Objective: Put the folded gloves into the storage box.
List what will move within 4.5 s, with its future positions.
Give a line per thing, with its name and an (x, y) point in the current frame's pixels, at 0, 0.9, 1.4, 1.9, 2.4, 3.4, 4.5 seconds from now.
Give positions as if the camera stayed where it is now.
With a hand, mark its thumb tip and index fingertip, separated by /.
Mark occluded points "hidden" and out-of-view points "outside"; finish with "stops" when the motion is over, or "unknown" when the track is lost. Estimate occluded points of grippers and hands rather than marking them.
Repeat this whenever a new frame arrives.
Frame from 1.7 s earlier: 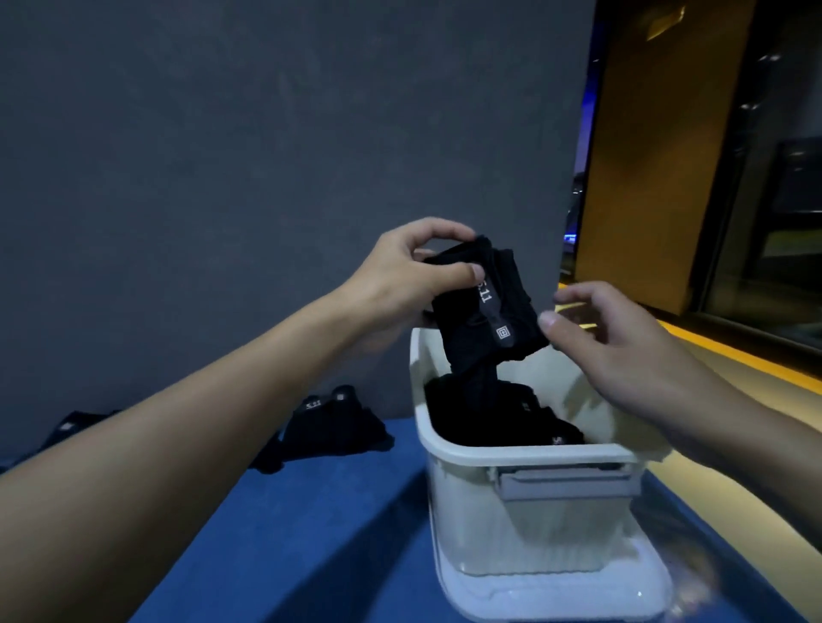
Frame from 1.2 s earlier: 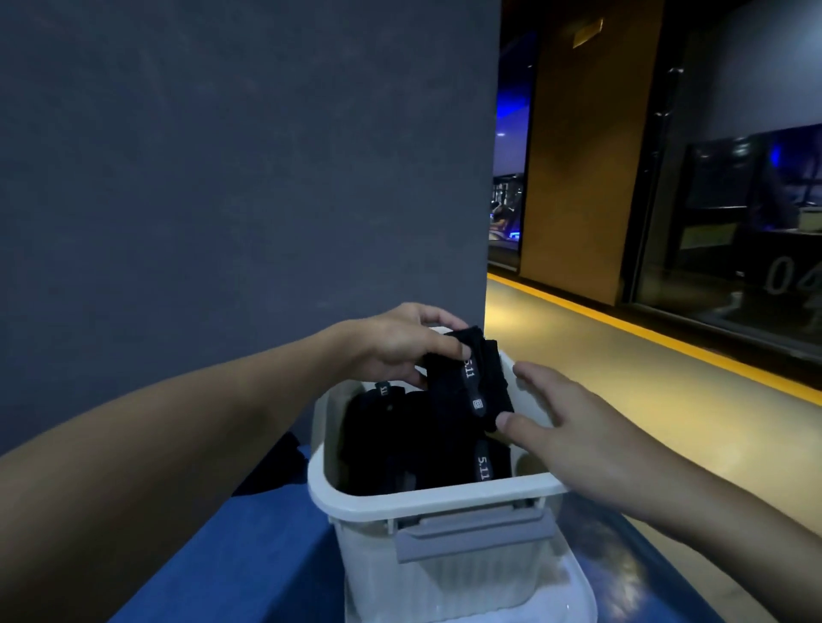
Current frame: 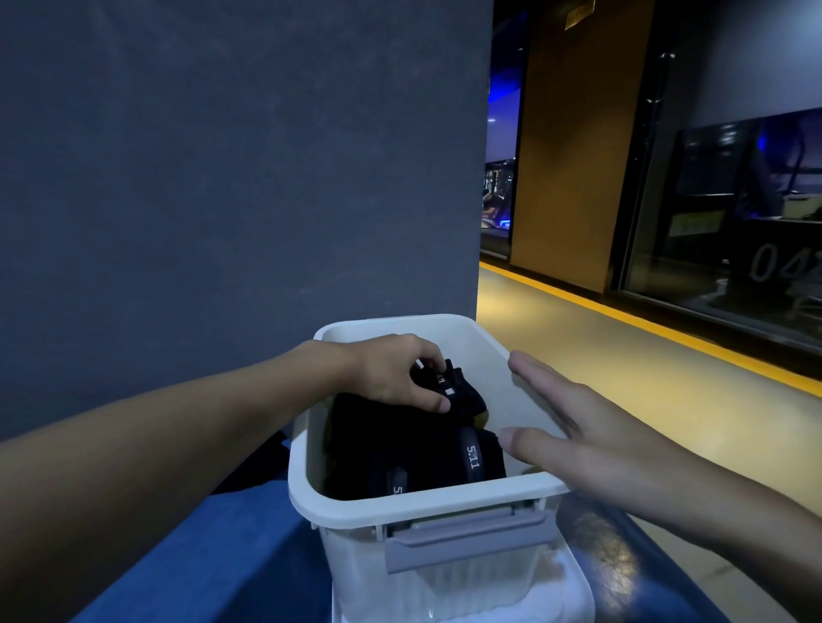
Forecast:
folded black gloves: hidden hidden hidden outside outside outside (110, 378)
left hand: (448, 404)/(445, 371) (437, 400)/(439, 377) (393, 369)/(400, 348) (42, 460)/(74, 431) outside outside (212, 268)/(188, 195)

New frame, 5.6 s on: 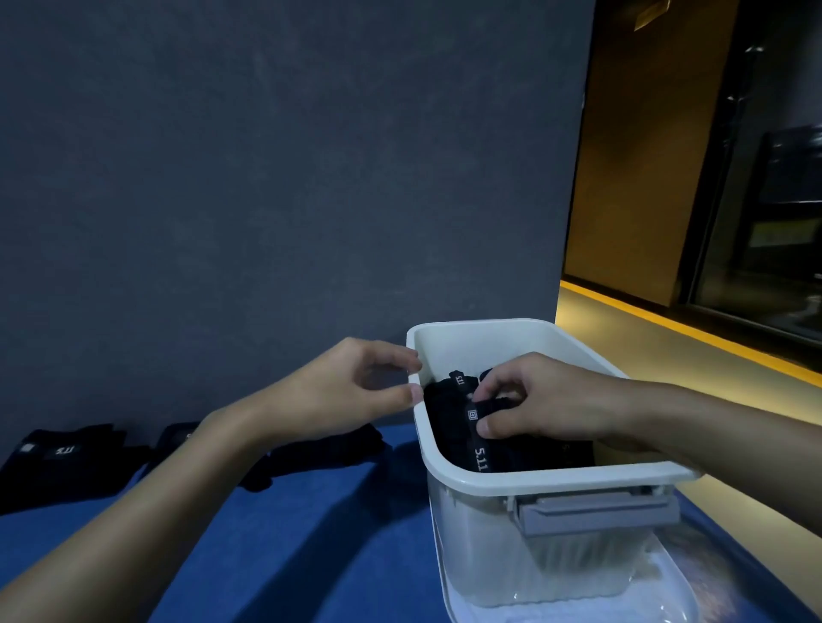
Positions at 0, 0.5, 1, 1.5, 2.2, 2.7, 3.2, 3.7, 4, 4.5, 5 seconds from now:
folded black gloves: (67, 465) (67, 465) (67, 465) (67, 465) (56, 470) (36, 475) (40, 523) (48, 548) (49, 520) (130, 433) (461, 351)
left hand: (421, 390)/(436, 373) (421, 389)/(435, 371) (421, 385)/(428, 369) (308, 373)/(323, 358) (9, 494)/(29, 469) outside outside outside outside (94, 409)/(101, 365) (450, 302)/(447, 278)
right hand: (470, 429)/(468, 408) (470, 437)/(455, 399) (473, 428)/(458, 404) (375, 398)/(377, 382) (78, 468)/(93, 450) (38, 447)/(71, 423) (5, 515)/(47, 488) outside/(35, 498) (18, 517)/(46, 464) (113, 429)/(133, 365) (553, 300)/(532, 299)

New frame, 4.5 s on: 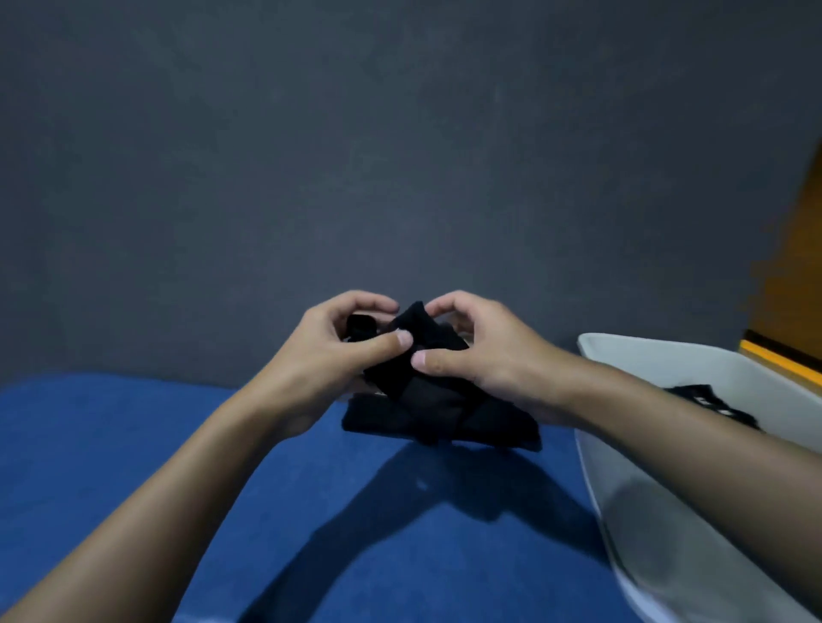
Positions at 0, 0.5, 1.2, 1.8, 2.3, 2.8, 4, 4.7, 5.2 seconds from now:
folded black gloves: (419, 366) (695, 355) (788, 446) (796, 466) (800, 470) (807, 472) stops
folded black gloves: (375, 415) (375, 415) hidden hidden hidden hidden (389, 406) (382, 428) (388, 448)
left hand: (418, 342)/(405, 315) (691, 310)/(696, 288) (804, 422)/(812, 406) (808, 464)/(813, 439) (775, 461)/(801, 442) (770, 439)/(792, 422) (366, 401)/(371, 382) (355, 412)/(341, 396) (366, 431)/(351, 430)
right hand: (409, 361)/(415, 320) (820, 322)/(789, 318) outside outside outside outside (400, 391)/(406, 369) (370, 421)/(378, 408) (369, 441)/(382, 409)

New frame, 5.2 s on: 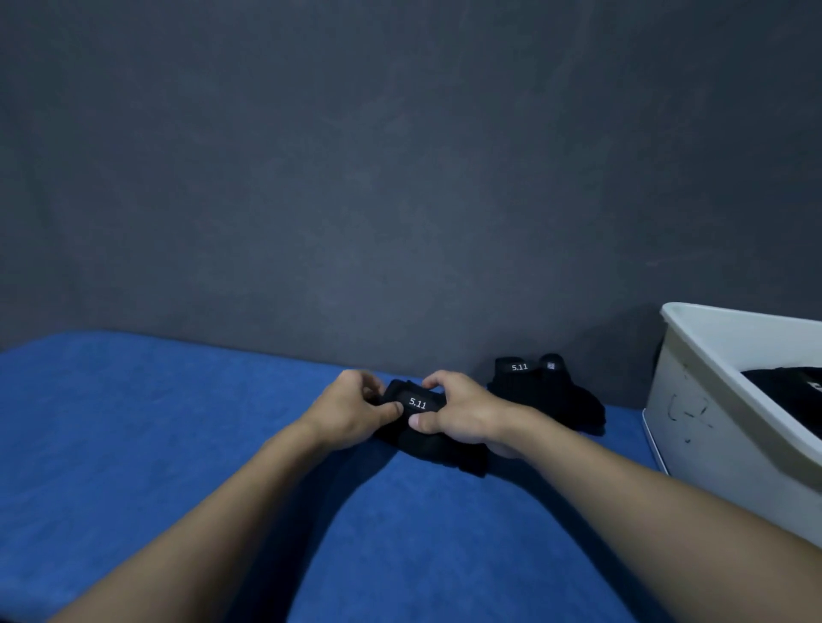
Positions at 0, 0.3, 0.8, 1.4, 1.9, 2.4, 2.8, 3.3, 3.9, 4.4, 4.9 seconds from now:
folded black gloves: (428, 426) (434, 415) (432, 379) (618, 289) outside (749, 352) (767, 366) (768, 371) (758, 379) (755, 363) (755, 363)
left hand: (404, 407)/(387, 405) (405, 395)/(387, 382) (415, 335)/(401, 309) (604, 239)/(573, 203) (743, 315)/(729, 289) (725, 339)/(720, 330) (763, 365)/(738, 359) (763, 360)/(774, 358) (758, 354)/(732, 378) (739, 328)/(736, 328) (539, 358)/(537, 342)
right hand: (408, 419)/(419, 383) (417, 404)/(421, 383) (420, 369)/(425, 337) (646, 308)/(653, 214) outside (749, 348)/(760, 337) (759, 365)/(742, 344) (771, 378)/(750, 351) (753, 388)/(729, 352) (788, 358)/(768, 313) (609, 341)/(593, 313)

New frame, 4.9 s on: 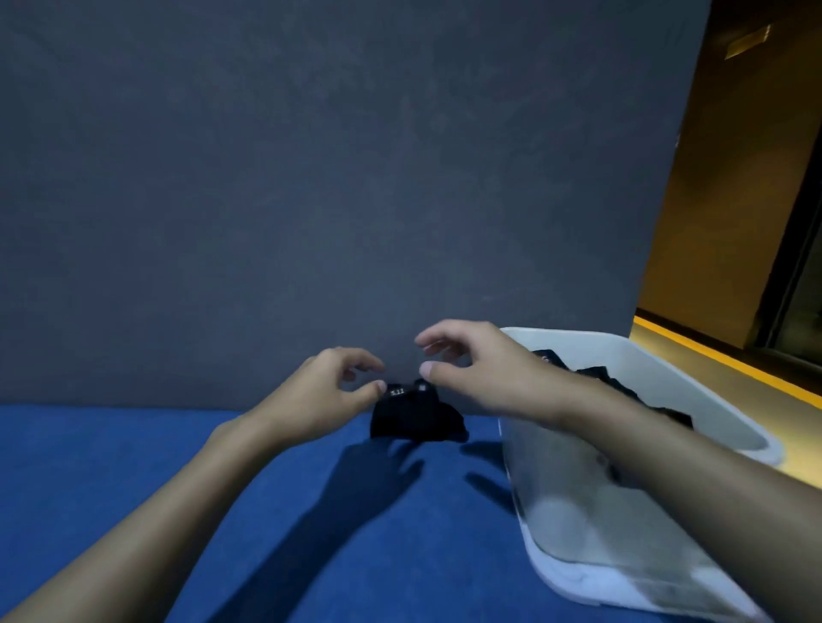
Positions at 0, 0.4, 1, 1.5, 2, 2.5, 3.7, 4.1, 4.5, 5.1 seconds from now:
folded black gloves: (415, 415) (396, 412) (395, 424) (389, 442) (389, 449) (355, 423) (630, 335) (625, 349) (618, 366) (618, 375)
left hand: (383, 382)/(386, 369) (361, 419)/(360, 396) (372, 425)/(375, 406) (374, 434)/(364, 410) (371, 425)/(365, 381) (345, 388)/(351, 334) (563, 307)/(557, 279) (572, 342)/(571, 334) (612, 376)/(586, 361) (602, 379)/(586, 362)
right hand: (417, 363)/(412, 343) (409, 398)/(404, 383) (404, 419)/(394, 419) (390, 457)/(403, 402) (385, 434)/(394, 419) (356, 416)/(359, 384) (627, 333)/(622, 294) (619, 345)/(615, 318) (610, 373)/(607, 348) (609, 381)/(607, 362)

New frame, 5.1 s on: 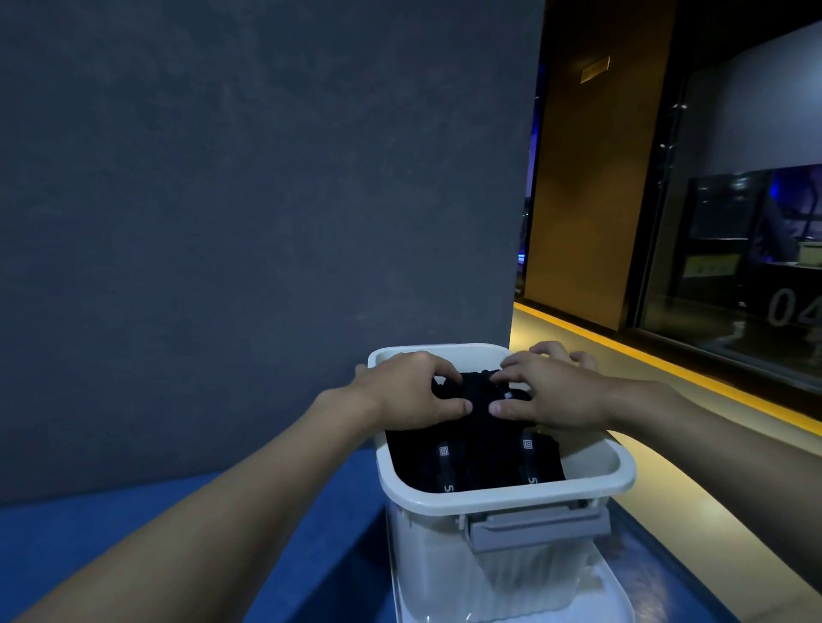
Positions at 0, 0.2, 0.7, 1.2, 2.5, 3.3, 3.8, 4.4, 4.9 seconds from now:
folded black gloves: (480, 401) (479, 399) (484, 407) (483, 407) (224, 436) stops
white plastic storage box: (495, 488) (495, 488) (495, 488) (495, 488) (486, 484) (147, 537) (95, 570) (91, 579) (91, 579)
white plastic box lid: (539, 610) (539, 610) (539, 610) (539, 610) (539, 610) (539, 610) (539, 610) (539, 610) (488, 508)
left hand: (474, 400)/(462, 381) (470, 392)/(457, 375) (452, 469)/(458, 412) (458, 457)/(458, 406) (393, 501)/(399, 394) outside/(34, 455) outside outside/(432, 614) (436, 619)/(429, 622)
right hand: (484, 400)/(485, 376) (489, 392)/(479, 370) (514, 459)/(484, 389) (511, 462)/(485, 390) (526, 414)/(523, 353) (234, 471)/(265, 383) (214, 459)/(239, 404) outside outside

